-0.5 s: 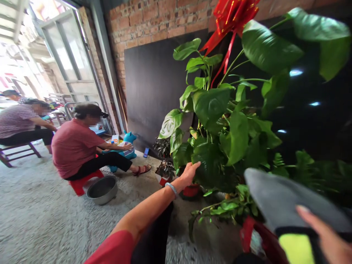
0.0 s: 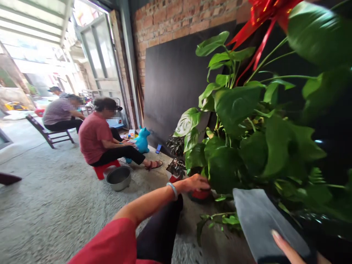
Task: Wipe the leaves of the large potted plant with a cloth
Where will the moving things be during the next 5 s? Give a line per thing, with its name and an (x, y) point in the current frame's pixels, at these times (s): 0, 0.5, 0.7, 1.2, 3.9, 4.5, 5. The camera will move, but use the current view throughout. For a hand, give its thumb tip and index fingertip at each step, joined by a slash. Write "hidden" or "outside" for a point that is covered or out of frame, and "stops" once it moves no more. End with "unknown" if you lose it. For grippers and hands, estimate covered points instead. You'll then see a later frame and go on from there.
gray and yellow cloth: hidden (240, 155) (207, 170) (211, 194) hidden (317, 184) (302, 195)
left hand: (209, 187)/(208, 186) (189, 146)/(189, 150) (194, 157)/(192, 158) (194, 157)/(188, 159) (258, 140)/(259, 142) (234, 131)/(237, 132) (300, 126)/(314, 120)

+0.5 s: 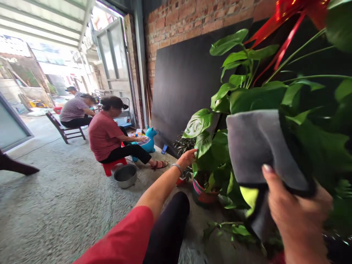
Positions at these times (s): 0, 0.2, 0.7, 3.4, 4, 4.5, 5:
gray and yellow cloth: (263, 161) (221, 175) (225, 202) hidden outside (339, 213) (344, 198)
left hand: (200, 148)/(199, 152) (204, 160)/(202, 161) (205, 160)/(198, 161) (283, 146)/(285, 148) (255, 135)/(258, 136) (348, 131)/outside (262, 165)/(268, 156)
right hand: (263, 167)/(266, 163) (229, 174)/(228, 166) (226, 187)/(224, 182) unknown

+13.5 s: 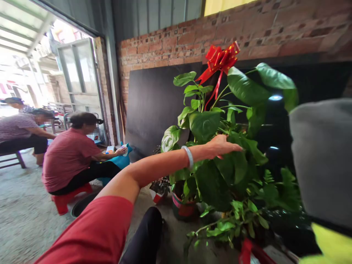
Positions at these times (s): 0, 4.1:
left hand: (244, 150)/(238, 144) (180, 163)/(178, 160)

